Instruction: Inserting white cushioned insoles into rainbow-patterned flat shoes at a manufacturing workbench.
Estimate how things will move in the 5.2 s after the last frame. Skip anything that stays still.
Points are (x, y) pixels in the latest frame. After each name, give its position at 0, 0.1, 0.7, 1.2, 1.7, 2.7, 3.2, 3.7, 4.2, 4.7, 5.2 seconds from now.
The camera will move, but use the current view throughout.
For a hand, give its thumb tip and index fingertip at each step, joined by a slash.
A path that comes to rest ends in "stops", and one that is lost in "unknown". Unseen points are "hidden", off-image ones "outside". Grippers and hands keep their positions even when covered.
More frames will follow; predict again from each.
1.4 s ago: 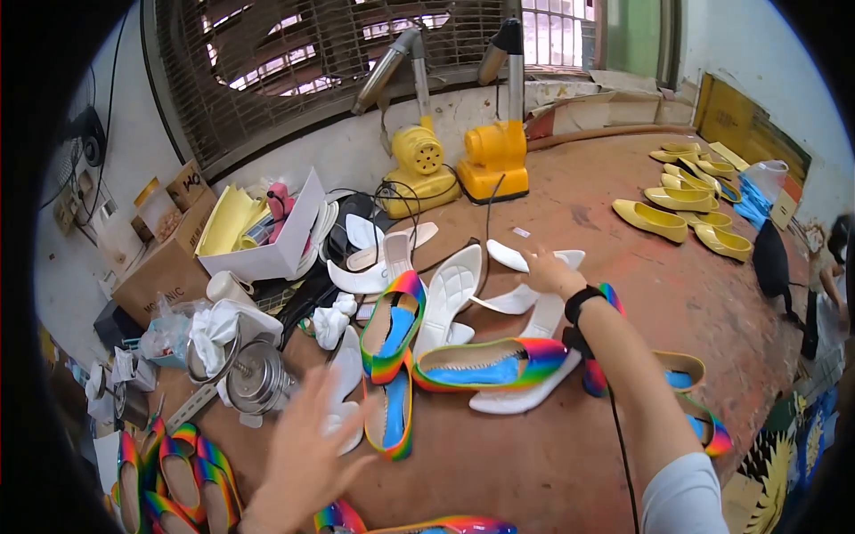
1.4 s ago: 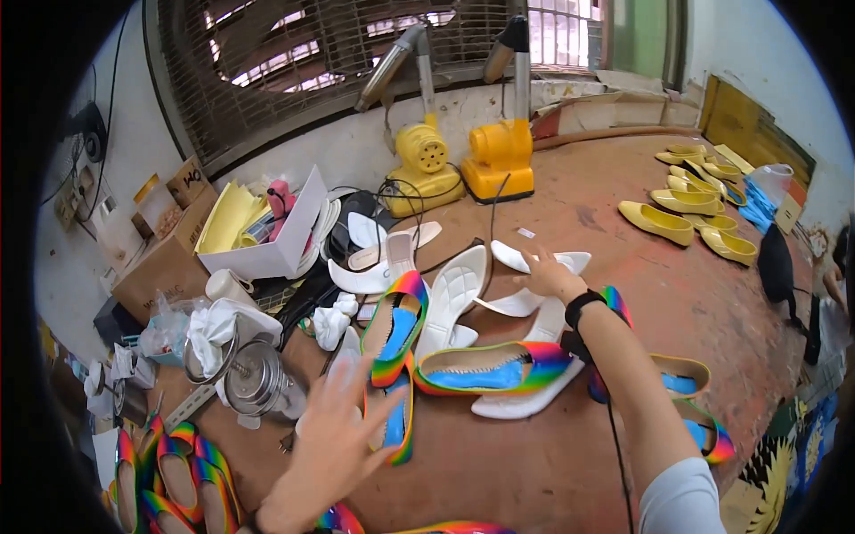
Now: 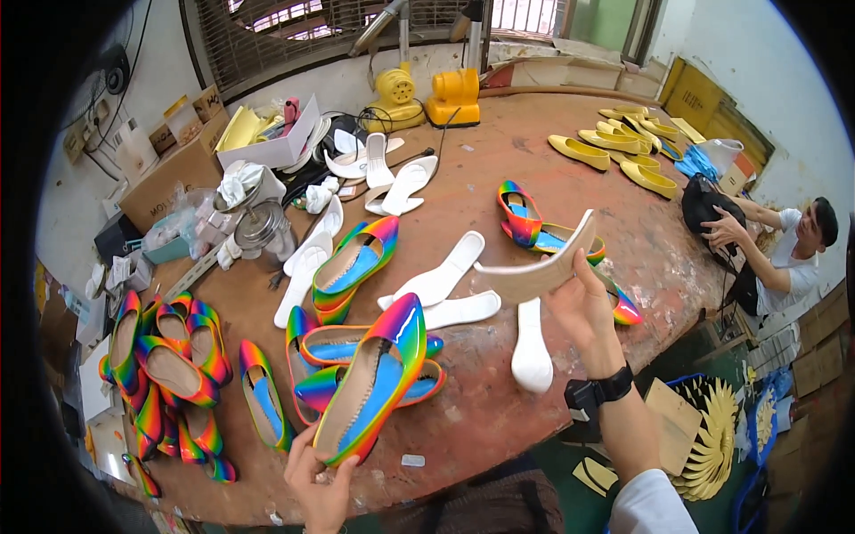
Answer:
rainbow flat shoe: (302, 360) (302, 360) (302, 360) (302, 360) (302, 360) (401, 463) (391, 465) (396, 465) (396, 462) (399, 462) (421, 456)
rainbow flat shoe: (373, 380) (385, 405) (490, 321) stops
rainbow flat shoe: (361, 386) (361, 386) (361, 386) (393, 374) (386, 376) stops
white cushioned insole: (538, 276) (534, 307) (529, 446) (480, 459) (484, 470) (504, 402) (414, 456) (409, 466) (406, 464) (400, 464) (422, 455)
left hand: (357, 456)/(336, 454) (366, 474)/(347, 475) (461, 391)/(430, 365) (454, 399)/(461, 392) (382, 403)/(362, 386) (366, 502)/(359, 501) (388, 510)/(312, 475) (388, 519)/(308, 480) (368, 507)/(339, 468) (350, 490)/(346, 481) (421, 482)/(394, 453)
right hand: (579, 253)/(565, 243) (581, 274)/(560, 266) (575, 390)/(535, 389) (523, 400)/(481, 404) (516, 412)/(482, 421) (551, 370)/(541, 367) (395, 490)/(378, 482) (382, 500)/(365, 489) (381, 503)/(361, 489) (392, 498)/(374, 488) (451, 457)/(473, 410)

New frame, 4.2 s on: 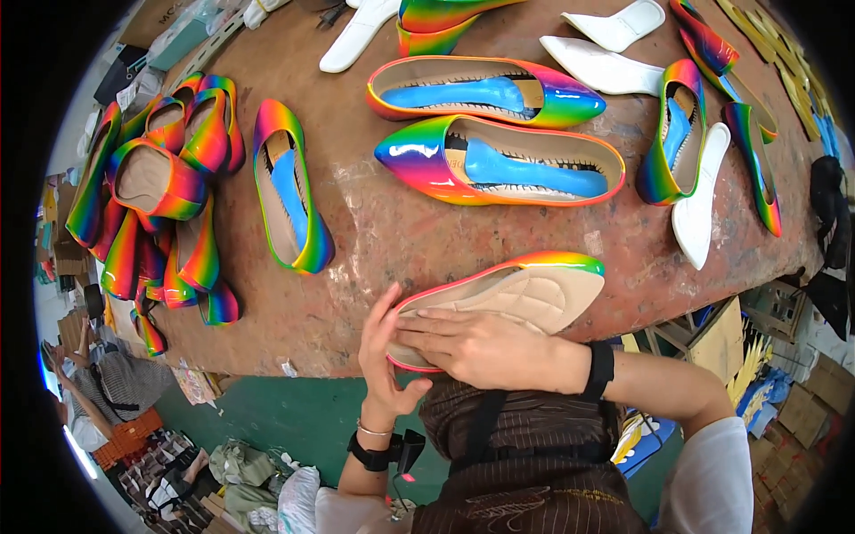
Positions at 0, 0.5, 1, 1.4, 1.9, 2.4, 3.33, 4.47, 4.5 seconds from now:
rainbow flat shoe: (492, 307) (490, 301) (549, 307) (558, 284) (565, 282) (570, 282) (564, 276) (105, 165) (105, 165)
white cushioned insole: (505, 312) (497, 306) (549, 300) (563, 321) (556, 297) (553, 292) (544, 310) hidden hidden
white cushioned insole: (700, 196) (700, 196) (700, 196) (700, 196) (700, 196) (700, 196) (700, 196) (740, 286) (745, 292)
left hand: (430, 377)/(393, 306) (404, 341)/(399, 324) (515, 343)/(489, 290) (534, 292)/(517, 275) (552, 366)/(508, 305) (560, 362)/(514, 299) (556, 359)/(523, 297) (637, 193)/(633, 146) (671, 205)/(674, 170)
right hand: (445, 365)/(419, 339) (462, 357)/(437, 337) (567, 312)/(619, 250) (581, 324)/(590, 299) (573, 304)/(573, 258) (564, 294)/(582, 246) (551, 250)/(560, 231) (772, 265)/(744, 240) (778, 272)/(746, 249)

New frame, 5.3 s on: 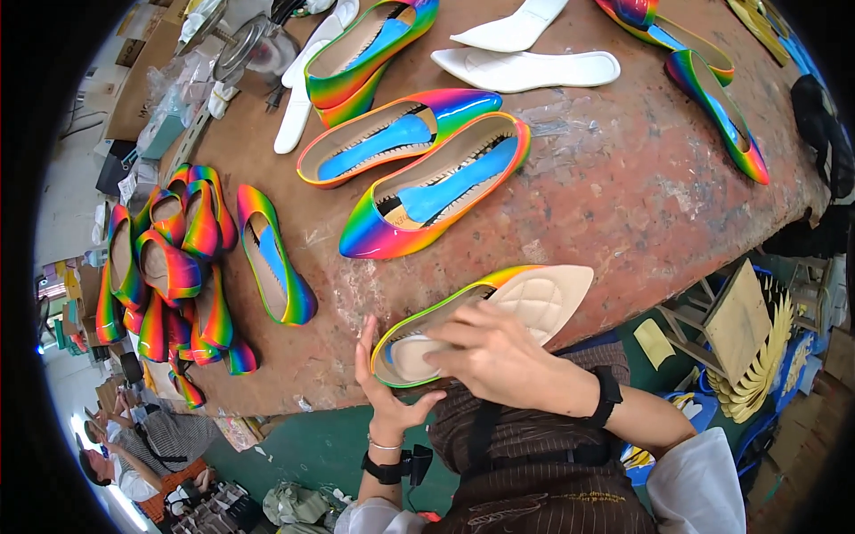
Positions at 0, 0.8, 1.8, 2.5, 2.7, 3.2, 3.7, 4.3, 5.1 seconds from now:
rainbow flat shoe: (461, 324) (469, 324) (523, 276) (520, 279) (521, 278) (517, 274) (112, 307) (104, 278) (104, 278)
rainbow flat shoe: (370, 43) (370, 43) (370, 43) (370, 43) (370, 43) (370, 43) (370, 43) (370, 43) (456, 329)
white cushioned insole: (501, 318) (492, 325) (528, 348) (507, 293) (507, 286) hidden hidden hidden hidden
white cushioned insole: (525, 68) (525, 68) (525, 68) (525, 68) (525, 68) (525, 68) (528, 71) (683, 114) (596, 292)
left hand: (451, 395)/(355, 340) (430, 387)/(391, 329) (533, 385)/(519, 353) (531, 383)/(516, 338) (535, 381)/(520, 350) (539, 378)/(525, 343) (144, 410)/(126, 384) (211, 159)/(186, 125) (418, 384)/(408, 359)
right hand: (455, 376)/(437, 360) (432, 382)/(395, 363) (540, 375)/(534, 360) (527, 310)/(519, 248) (514, 314)/(515, 250) (502, 271)/(502, 236) (569, 101)/(554, 68) (702, 184)/(684, 123) (616, 324)/(613, 252)

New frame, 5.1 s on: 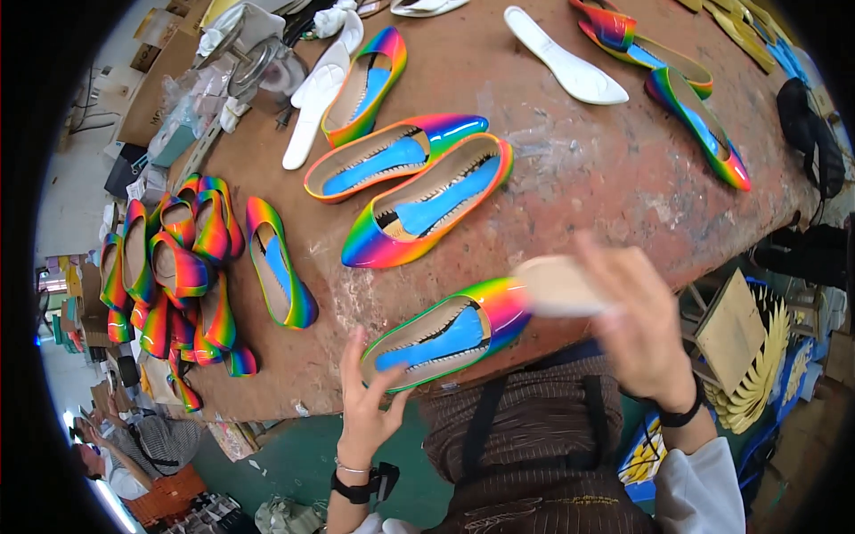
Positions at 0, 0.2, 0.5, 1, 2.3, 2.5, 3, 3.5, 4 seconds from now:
rainbow flat shoe: (448, 335) (444, 333) (449, 334) (448, 335) (471, 320) (461, 327) (464, 322) (475, 314) (473, 305)
white cushioned insole: (564, 286) (501, 325) (470, 336) (468, 335) (477, 317) (463, 324) (456, 344) (456, 341) (473, 360)
left hand: (412, 389)/(402, 362) (433, 390)/(357, 346) (440, 404)/(333, 367) (420, 399)/(372, 342) (482, 309)/(452, 301) (493, 359)/(423, 304) (511, 390)/(422, 366) (513, 385)/(431, 341) (506, 393)/(461, 349)
right hand: (590, 319)/(584, 254) (458, 377)/(434, 359) (425, 391)/(407, 374) (421, 394)/(388, 375) (490, 319)/(525, 271) (468, 293)/(484, 237) (476, 319)/(465, 271) (478, 326)/(478, 272) (475, 301)/(480, 281)

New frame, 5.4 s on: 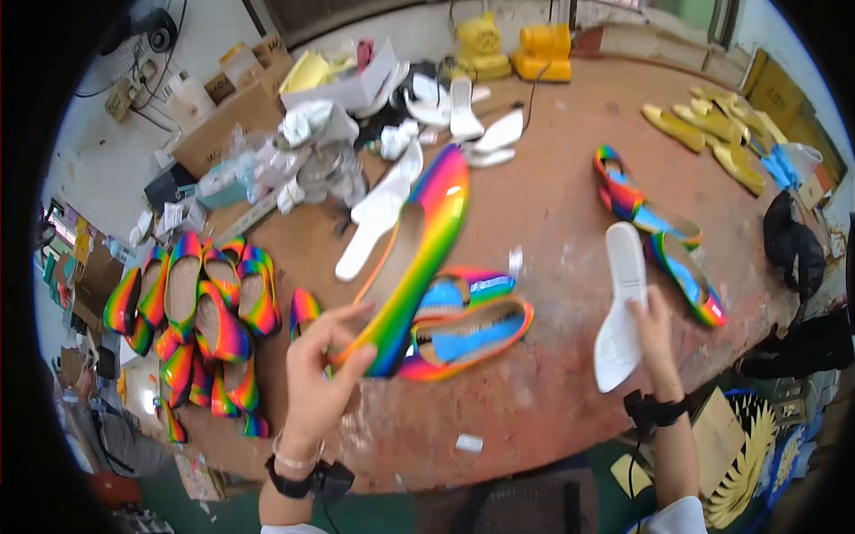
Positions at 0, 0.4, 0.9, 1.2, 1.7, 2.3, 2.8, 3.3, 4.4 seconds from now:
rainbow flat shoe: (405, 264) (450, 447) (447, 445) (445, 446) (451, 447) (493, 429) (493, 422) (497, 418) (111, 289)
rainbow flat shoe: (685, 279) (685, 279) (685, 279) (685, 279) (685, 279) (685, 279) (685, 279) (685, 279) (669, 272)
white cushioned insole: (620, 307) (535, 406) (463, 450) (462, 452) (462, 448) (489, 428) (481, 430) (486, 429) hidden
left hand: (374, 346)/(358, 353) (411, 490)/(399, 472) (431, 499)/(355, 456) (434, 501)/(360, 456) (399, 471)/(395, 465) (495, 500)/(494, 466) (500, 499)/(493, 469) (500, 498)/(493, 466) (126, 343)/(110, 315)
right hand: (621, 311)/(624, 298) (557, 431)/(559, 386) (431, 487)/(415, 474) (434, 486)/(420, 473) (423, 485)/(409, 477) (487, 412)/(500, 387) (495, 439)/(481, 405) (494, 444)/(496, 402) (666, 247)/(670, 244)

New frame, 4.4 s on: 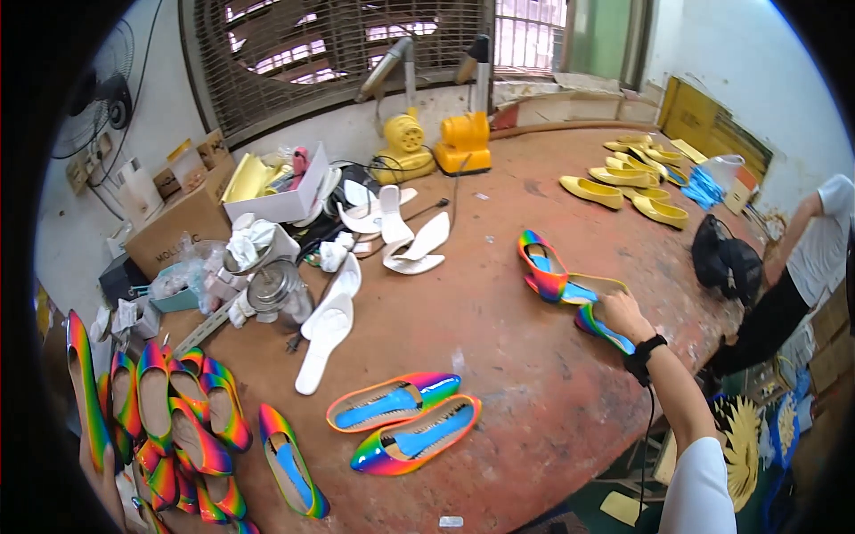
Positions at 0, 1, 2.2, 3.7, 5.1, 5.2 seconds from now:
rainbow flat shoe: (605, 330) (494, 424) (494, 424) (494, 424) (451, 527) (456, 525)
rainbow flat shoe: (585, 290) (463, 356) stops
white cushioned insole: (426, 236) (426, 236) (565, 300) (576, 516) (451, 525) (447, 523)
white cushioned insole: (393, 216) (393, 219) (547, 338) stops
white cushioned insole: (323, 342) (323, 342) (367, 358) (351, 366) stops
left hand: (110, 450)/(89, 418) (152, 395)/(131, 352) (366, 399)/(359, 367) (458, 446)/(478, 426) outside/(363, 531) outside/(384, 525)
right hand: (598, 310)/(601, 306) (393, 219)/(393, 208) (566, 325)/(556, 304) (598, 469)/(571, 463) outside outside

